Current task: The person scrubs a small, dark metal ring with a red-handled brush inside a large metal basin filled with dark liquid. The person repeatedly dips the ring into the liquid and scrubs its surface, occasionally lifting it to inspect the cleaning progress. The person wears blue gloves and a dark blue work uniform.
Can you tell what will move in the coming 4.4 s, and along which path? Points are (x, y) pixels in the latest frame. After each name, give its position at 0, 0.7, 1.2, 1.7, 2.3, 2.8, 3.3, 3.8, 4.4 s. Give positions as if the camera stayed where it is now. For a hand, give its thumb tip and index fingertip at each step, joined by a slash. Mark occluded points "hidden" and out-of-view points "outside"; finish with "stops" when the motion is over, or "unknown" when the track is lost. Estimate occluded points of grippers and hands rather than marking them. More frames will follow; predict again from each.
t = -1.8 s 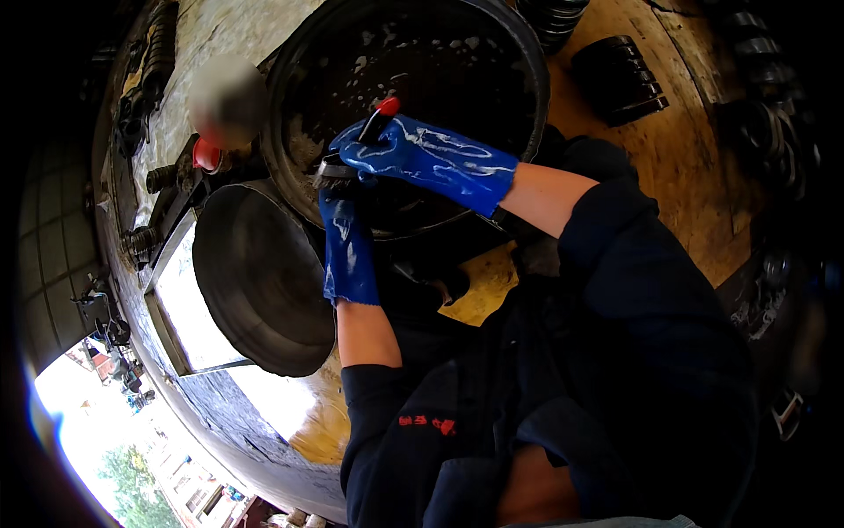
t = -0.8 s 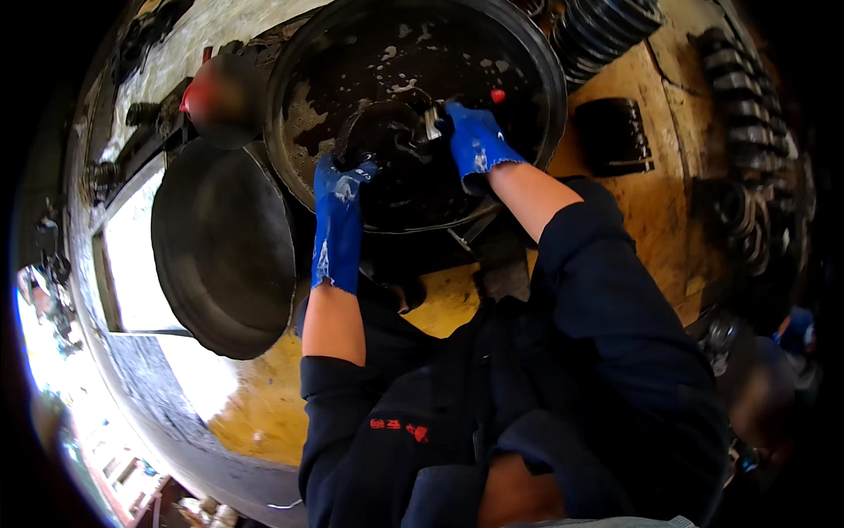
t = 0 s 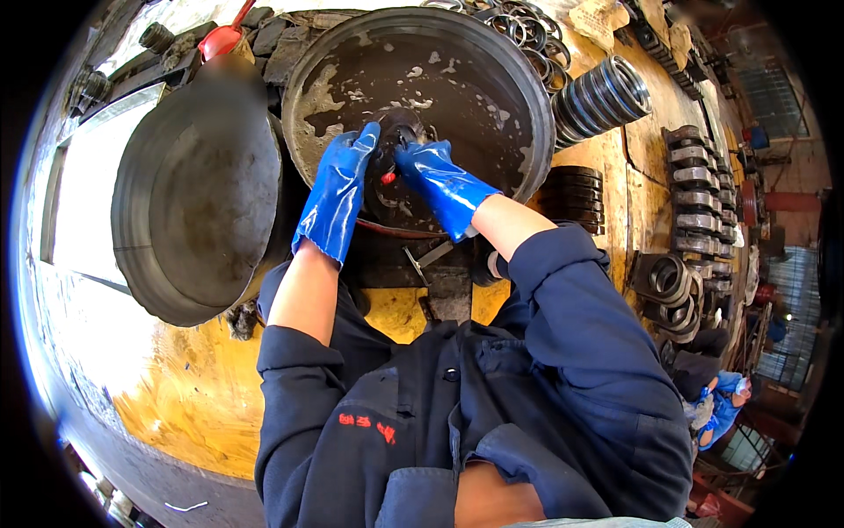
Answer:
red-tipped black paintbrush: (398, 154) (421, 140) (423, 172) (422, 154) (424, 139) (453, 133) (465, 88) (446, 85) (463, 74)
dark metal ring: (396, 148) (391, 151) (400, 147) (392, 143) (387, 154) (391, 145) (395, 138) (428, 136) (431, 130)
left hand: (375, 128)/(377, 136) (360, 123)/(365, 128) (370, 122)/(382, 126) (375, 118)/(385, 130) (351, 126)/(381, 130) (365, 126)/(380, 140) (412, 142)/(413, 137) (438, 155)/(430, 147) (437, 157)/(431, 146)
right hand: (407, 166)/(405, 156) (412, 130)/(406, 134) (417, 188)/(414, 174) (422, 147)/(418, 134) (416, 136)/(406, 130) (455, 125)/(443, 135) (468, 86)/(460, 100) (441, 73)/(451, 91) (453, 66)/(460, 77)

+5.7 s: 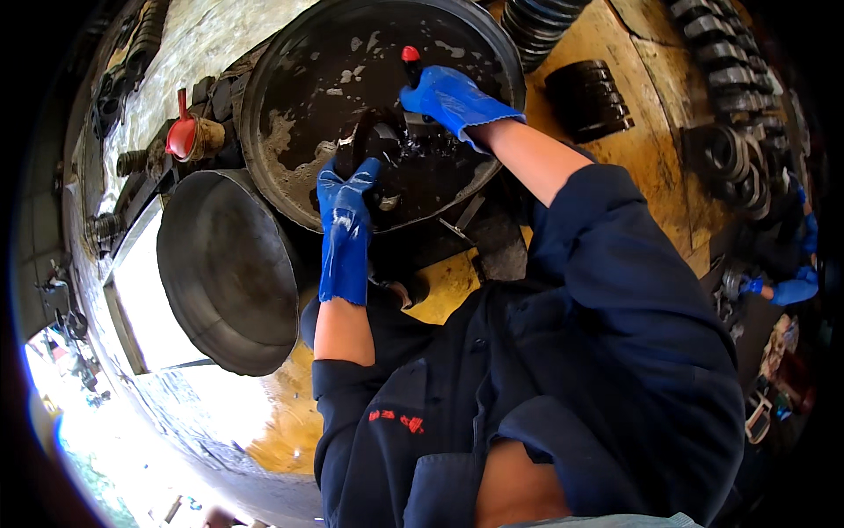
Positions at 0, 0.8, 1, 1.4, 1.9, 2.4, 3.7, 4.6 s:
red-tipped black paintbrush: (415, 92) (417, 46) (411, 51) (400, 76) (417, 114) (351, 185) (412, 86) (406, 105)
dark metal ring: (377, 152) (379, 177) (377, 163) (372, 164) (368, 162) (346, 158) (365, 152) (353, 164)
left hand: (376, 161)/(366, 151) (363, 194)/(377, 177) (347, 183)/(365, 186) (351, 188)/(348, 190) (323, 178)/(310, 142) (280, 170)/(317, 165) (308, 156)/(323, 146) (297, 162)/(315, 153)
right hand: (410, 93)/(421, 96) (410, 53)/(414, 61) (410, 58)/(413, 65) (398, 97)/(402, 94) (413, 131)/(421, 134) (355, 190)/(336, 176) (384, 88)/(391, 101) (401, 108)/(405, 115)

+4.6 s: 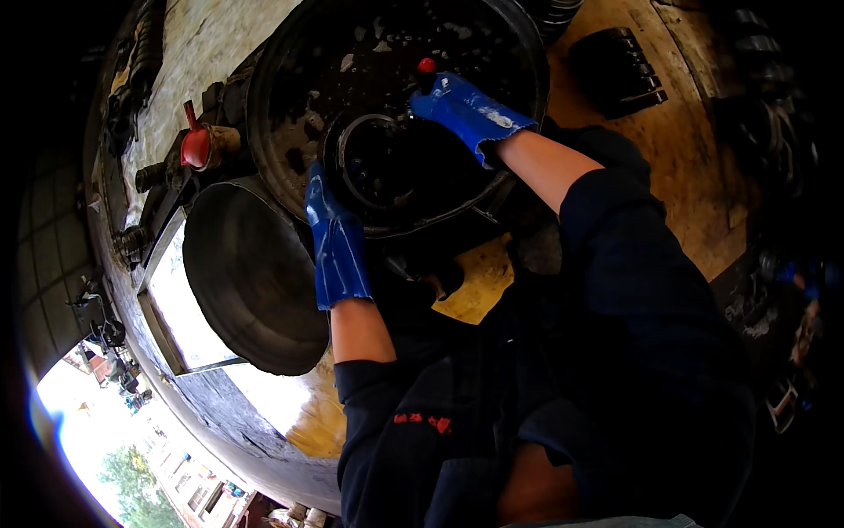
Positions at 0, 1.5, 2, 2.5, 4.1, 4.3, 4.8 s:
red-tipped black paintbrush: (422, 92) (441, 154) (417, 153) (407, 177) (438, 172) (432, 167) (413, 171)
right hand: (416, 96)/(422, 103) (441, 163)/(429, 153) (413, 168)/(399, 164) (403, 190)/(385, 187) (431, 186)/(442, 186) (424, 181)/(432, 181) (407, 179)/(393, 169)

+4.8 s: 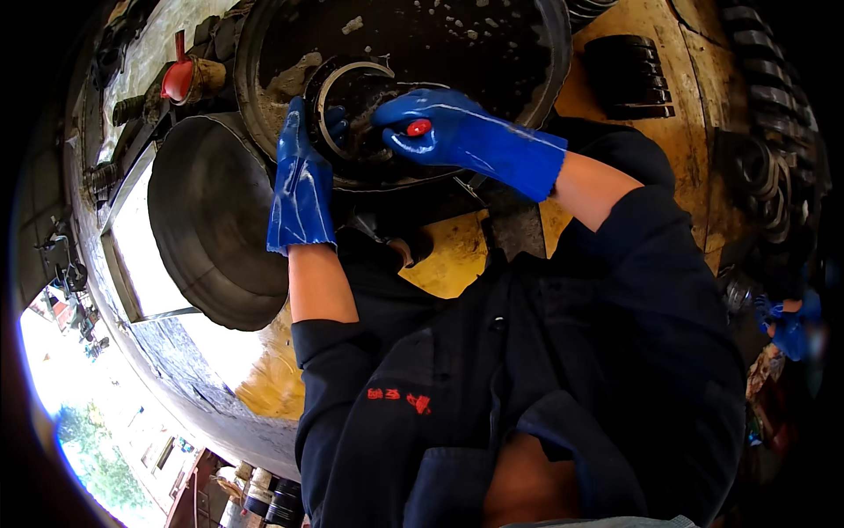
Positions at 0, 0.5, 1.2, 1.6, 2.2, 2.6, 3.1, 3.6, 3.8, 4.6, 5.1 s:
red-tipped black paintbrush: (398, 131) (385, 152) (428, 50) (379, 107) (379, 93) (392, 86) (384, 102) (403, 29) (425, 46) (464, 34) (366, 76)
dark metal ring: (355, 112) (350, 117) (363, 111) (359, 115) (365, 113) (360, 114) (358, 112) (364, 108) (359, 105) (375, 95) (345, 118)
left hand: (292, 104)/(313, 99) (272, 109)/(314, 102) (280, 115)/(316, 102) (288, 104)/(321, 94) (296, 100)/(333, 89) (293, 100)/(326, 88) (272, 107)/(318, 92) (279, 105)/(320, 85) (297, 97)/(321, 88) (360, 101)/(347, 91) (344, 135)/(332, 109)
right hand: (390, 138)/(377, 126) (384, 156)/(366, 150) (410, 47)/(422, 54) (367, 114)/(351, 97) (369, 108)/(355, 88) (391, 93)/(386, 76) (373, 123)/(358, 111) (383, 33)/(387, 49) (413, 43)/(410, 60) (443, 34)/(434, 43) (349, 94)/(335, 87)

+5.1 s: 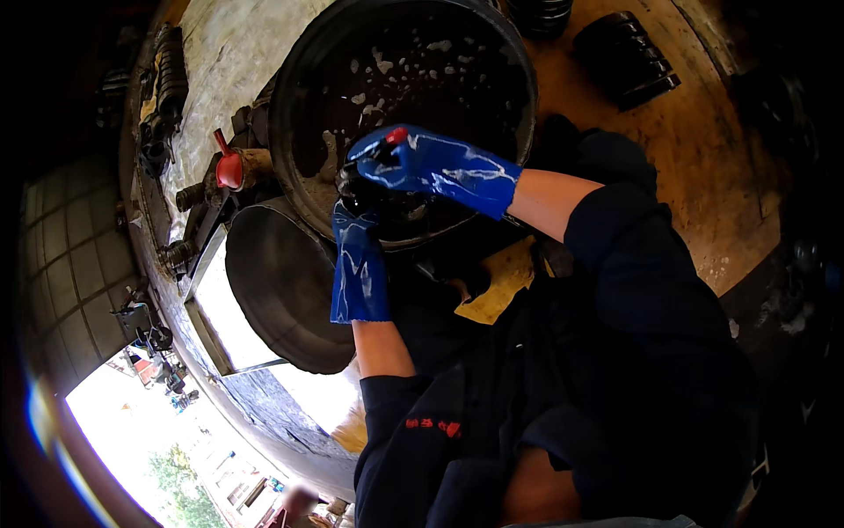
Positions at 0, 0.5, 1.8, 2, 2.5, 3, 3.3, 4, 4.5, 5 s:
red-tipped black paintbrush: (371, 157) (429, 105) (398, 103) (420, 109) (396, 110) (391, 113) (387, 114) (389, 113) (383, 114) (418, 111)
dark metal ring: (373, 189) (386, 167) (377, 171) (383, 173) (380, 182) stops
left hand: (376, 203)/(361, 183) (378, 198)/(364, 185) (376, 179)/(366, 171) (366, 178)/(357, 174) stops
right hand: (360, 177)/(350, 172) (410, 119)/(411, 130) (386, 109)/(390, 123) (409, 112)/(414, 120) (385, 118)/(399, 124) (380, 119)/(394, 123) (377, 120)/(395, 119) (382, 117)/(396, 120) (373, 122)/(388, 122) (412, 113)/(419, 125)

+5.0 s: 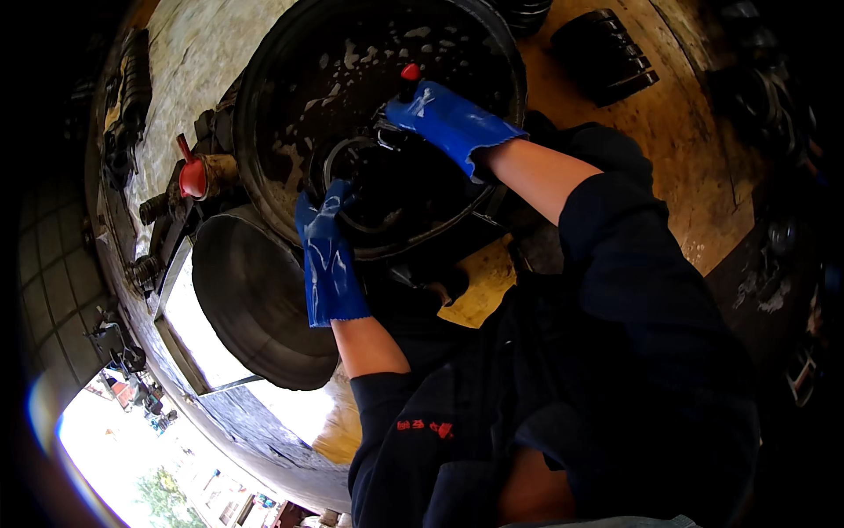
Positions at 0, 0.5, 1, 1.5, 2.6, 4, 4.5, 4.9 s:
red-tipped black paintbrush: (397, 106) (393, 99) (375, 99) (406, 101) (396, 87) (346, 119) (397, 113) (417, 87)
dark metal ring: (356, 181) (358, 178) (351, 172) (365, 162) (373, 161) (324, 176) (360, 164) (374, 148)
left hand: (337, 184)/(324, 176) (350, 186)/(323, 170) (354, 187)/(331, 170) (340, 148)/(345, 137) (384, 198)/(357, 170) (336, 179)/(315, 169) (348, 139)/(345, 131) (358, 154)/(352, 143)
right hand: (391, 108)/(397, 121) (372, 107)/(380, 119) (365, 115)/(368, 125) (393, 109)/(392, 116) (373, 80)/(379, 95) (331, 134)/(336, 140) (385, 111)/(390, 121) (399, 89)/(397, 99)

